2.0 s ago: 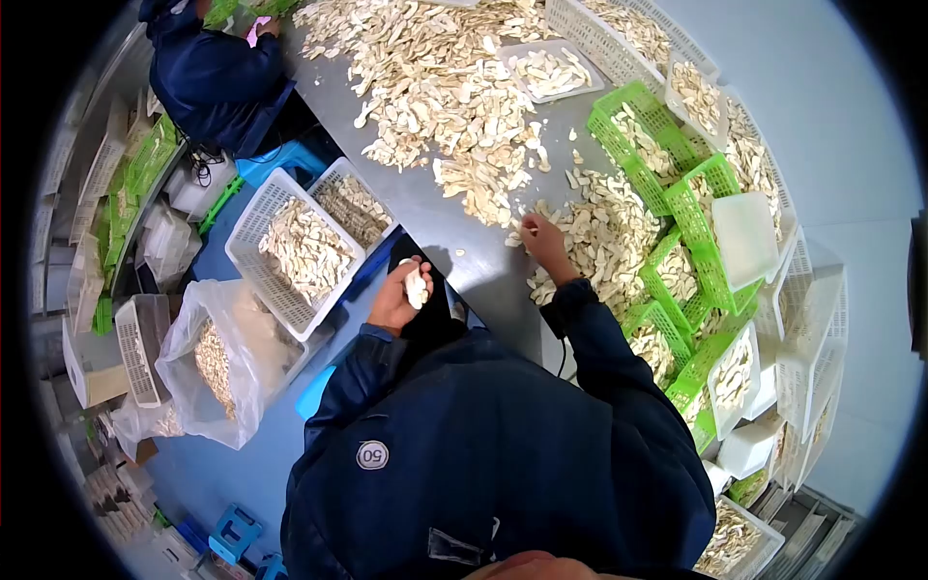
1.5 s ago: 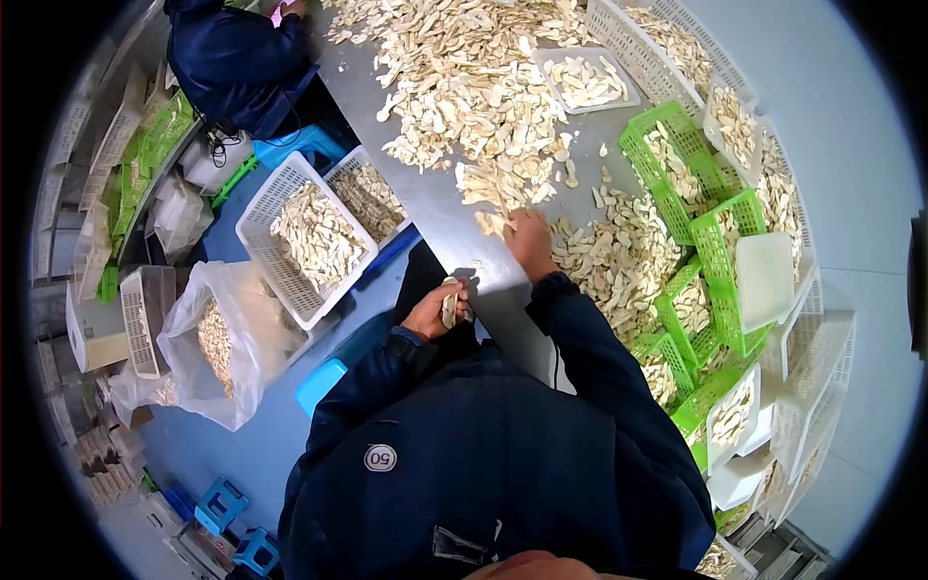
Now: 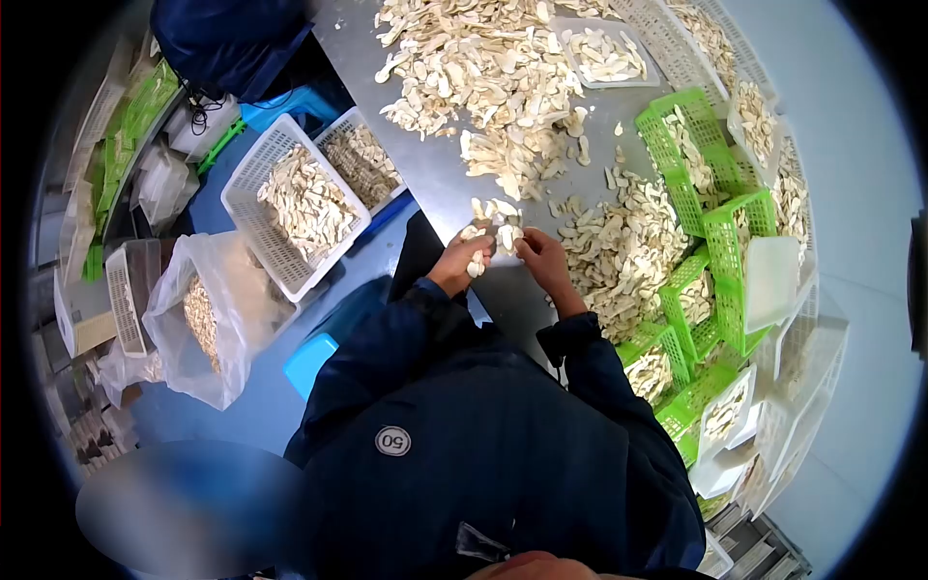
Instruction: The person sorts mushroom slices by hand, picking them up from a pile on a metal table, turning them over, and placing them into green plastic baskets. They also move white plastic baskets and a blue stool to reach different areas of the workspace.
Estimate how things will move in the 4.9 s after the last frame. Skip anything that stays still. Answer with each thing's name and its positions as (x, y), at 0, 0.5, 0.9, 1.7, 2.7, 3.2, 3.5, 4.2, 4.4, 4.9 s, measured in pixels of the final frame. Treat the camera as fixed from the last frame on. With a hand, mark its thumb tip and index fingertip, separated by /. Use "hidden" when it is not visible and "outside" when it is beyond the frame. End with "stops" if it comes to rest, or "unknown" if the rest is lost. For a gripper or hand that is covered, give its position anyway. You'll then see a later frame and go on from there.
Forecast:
handful of mushroom slices: (476, 261) (470, 257) (462, 268) (462, 271) stops
curved mushroom slice: (508, 236) (508, 242) (509, 239) (713, 317) hidden hidden hidden hidden hidden hidden
left hand: (490, 237)/(490, 227) (481, 229)/(479, 218) (471, 249)/(475, 245) (472, 255)/(475, 245) stops
right hand: (518, 242)/(517, 236) (513, 247)/(514, 239) (517, 246)/(518, 241) (713, 318)/(703, 324) (695, 359)/(699, 365) (705, 349)/(702, 360) (709, 351)/(713, 360) (711, 348)/(710, 349) stops

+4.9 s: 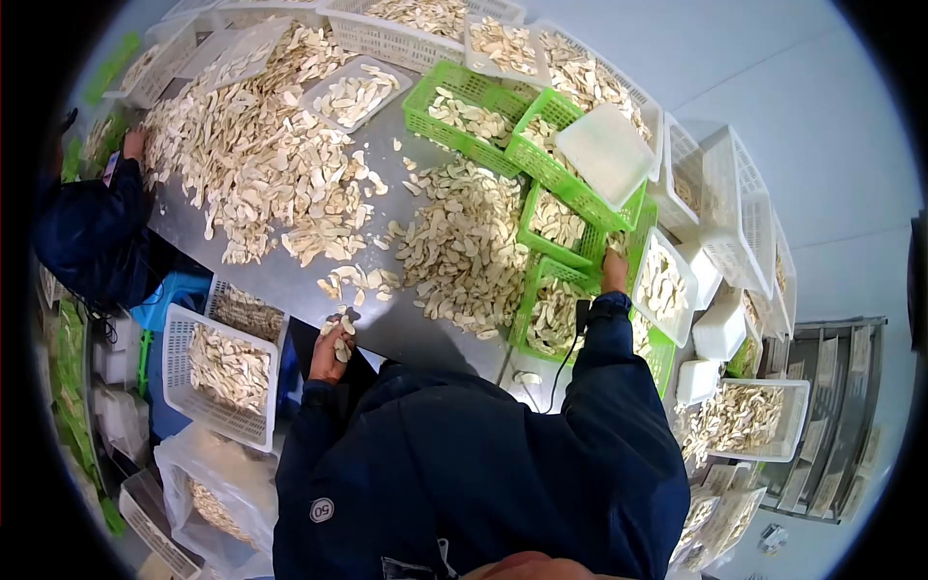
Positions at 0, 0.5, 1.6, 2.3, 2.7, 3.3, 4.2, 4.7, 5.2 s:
pale mushroom slice: hidden hidden (355, 316) (414, 211) hidden hidden hidden hidden hidden
left hand: (341, 325)/(338, 319) (341, 325)/(338, 318) (344, 318)/(341, 312) (340, 333)/(338, 321) (337, 331)/(337, 321) (337, 331)/(337, 324) (329, 331)/(330, 322) (319, 331)/(322, 322) (319, 328)/(322, 321)
right hand: (609, 245)/(604, 249) (609, 251)/(612, 248) (370, 315)/(365, 336) (424, 218)/(419, 227) (386, 236)/(384, 228) (377, 268)/(376, 259) (367, 259)/(372, 256) (340, 292)/(341, 285) (346, 283)/(350, 278)

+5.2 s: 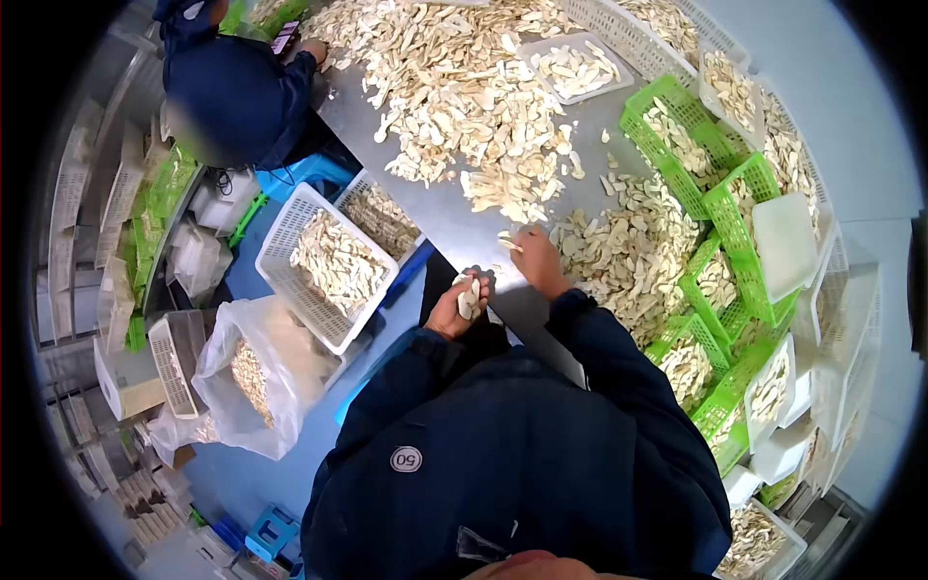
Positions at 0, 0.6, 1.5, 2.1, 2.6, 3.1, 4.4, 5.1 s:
handful of mushroom slices: (468, 297) (473, 291) (471, 292) (476, 266) (478, 270) (482, 254) (469, 260) hidden
left hand: (469, 280)/(474, 274) (469, 272)/(475, 267) (468, 271)/(476, 267) (468, 246)/(480, 244) (471, 251)/(484, 250) (469, 235)/(484, 231) (464, 243)/(473, 237) (421, 271)/(426, 270)
right hand: (514, 250)/(520, 246) (522, 218)/(528, 211) (530, 201)/(534, 198) (521, 232)/(525, 241) (509, 207)/(525, 206) (503, 232)/(505, 234) (562, 236)/(564, 243) (532, 260)/(531, 260)

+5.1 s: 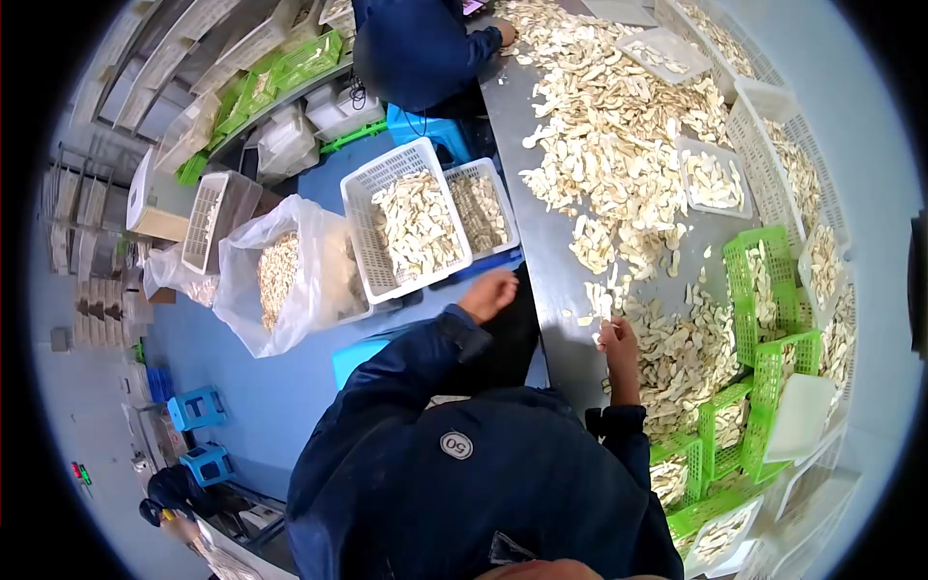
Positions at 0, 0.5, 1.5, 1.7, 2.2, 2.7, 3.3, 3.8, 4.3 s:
pale mushroom slice: hidden (607, 324) (593, 327) (594, 328) (603, 333) (688, 435) hidden hidden hidden
left hand: (508, 278)/(511, 279) (598, 331)/(602, 329) (591, 334)/(594, 337) (591, 334)/(595, 337) (602, 339)/(607, 340) (596, 341)/(596, 343) (576, 334)/(574, 325) (578, 333)/(579, 329) (573, 320)/(581, 330)
right hand: (606, 323)/(604, 322) (600, 340)/(597, 336) (597, 344)/(598, 340) (598, 344)/(599, 340) (610, 350)/(610, 349) (695, 436)/(694, 429) (627, 332)/(632, 321) (632, 330)/(635, 327) (592, 342)/(588, 336)

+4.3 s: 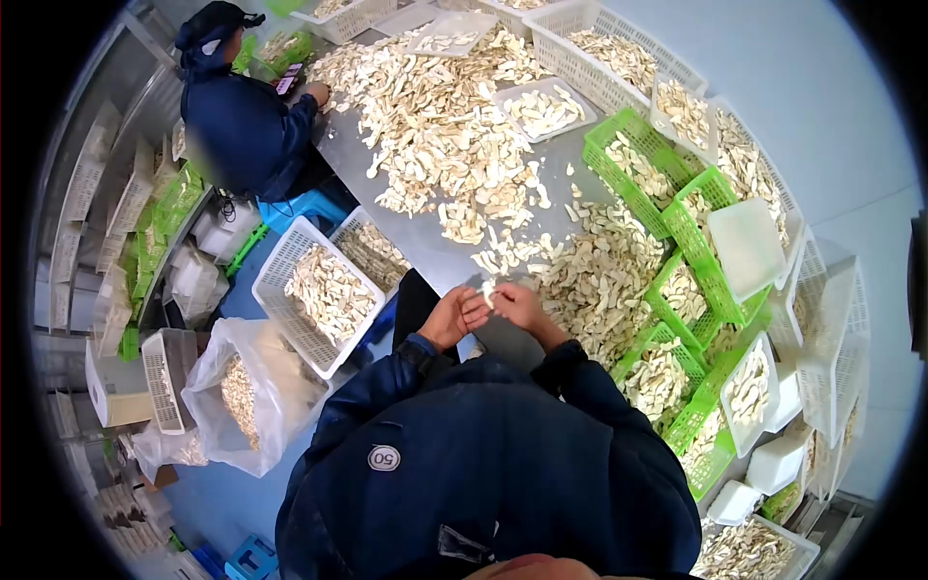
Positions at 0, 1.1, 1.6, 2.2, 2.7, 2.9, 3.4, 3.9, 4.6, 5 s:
narrow mushroom slice: (489, 291) (471, 286) (473, 268) (474, 268) (476, 270) (477, 270) (475, 272) (476, 272) (466, 275) (466, 284)
left hand: (466, 288)/(478, 293) (475, 270)/(480, 270) (473, 249)/(479, 250) (480, 246)/(490, 251) (478, 250)/(486, 257) (481, 251)/(486, 257) (481, 252)/(485, 257) (481, 253)/(487, 256) (472, 253)/(479, 256) (475, 261)/(481, 264)
right hand: (492, 297)/(488, 295) (536, 232)/(540, 227) (533, 228)/(540, 214) (518, 239)/(522, 232) (504, 212)/(506, 202) (512, 222)/(514, 222) (510, 212)/(513, 209) (508, 233)/(512, 228) (495, 248)/(494, 249) (488, 259)/(485, 257)

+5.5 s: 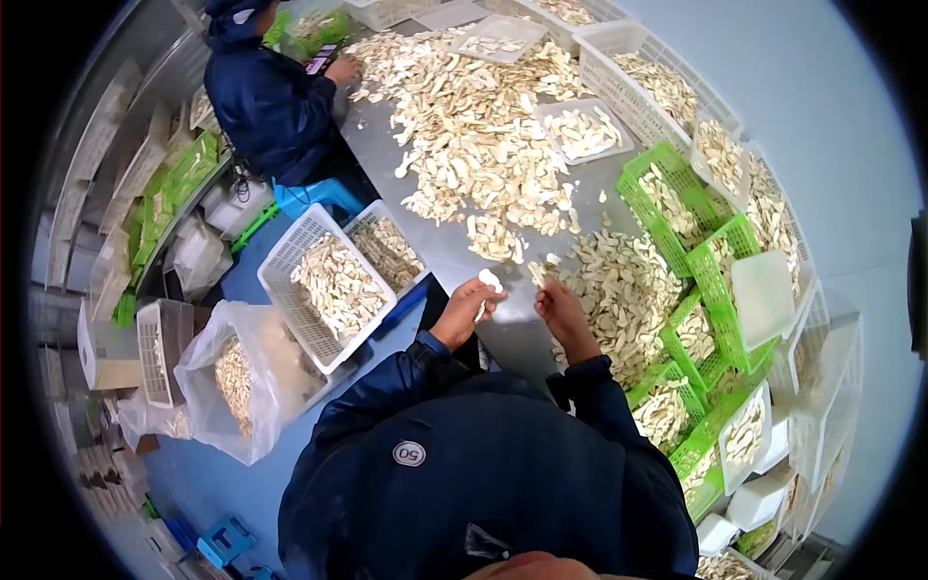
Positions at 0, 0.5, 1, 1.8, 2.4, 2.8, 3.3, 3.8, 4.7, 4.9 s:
narrow mushroom slice: (480, 310) (460, 312) hidden hidden (466, 330) (483, 314) hidden hidden hidden hidden
broad mushroom slice: (490, 280) (464, 280) hidden hidden hidden hidden hidden hidden hidden hidden
left hand: (491, 288)/(496, 289) (464, 287)/(470, 291) (471, 306)/(471, 316) (466, 316)/(472, 318) (475, 309)/(475, 300) (465, 288)/(492, 284) (482, 297)/(498, 297) (488, 309)/(495, 309) (464, 308)/(462, 316) (398, 314)/(402, 321)
right hand: (547, 281)/(537, 278) (548, 287)/(545, 291) (434, 285)/(436, 261) (488, 307)/(486, 310) (525, 295)/(524, 299) (555, 281)/(552, 278) (548, 299)/(544, 308) (624, 335)/(634, 328) (675, 374)/(671, 368) (561, 352)/(557, 346)

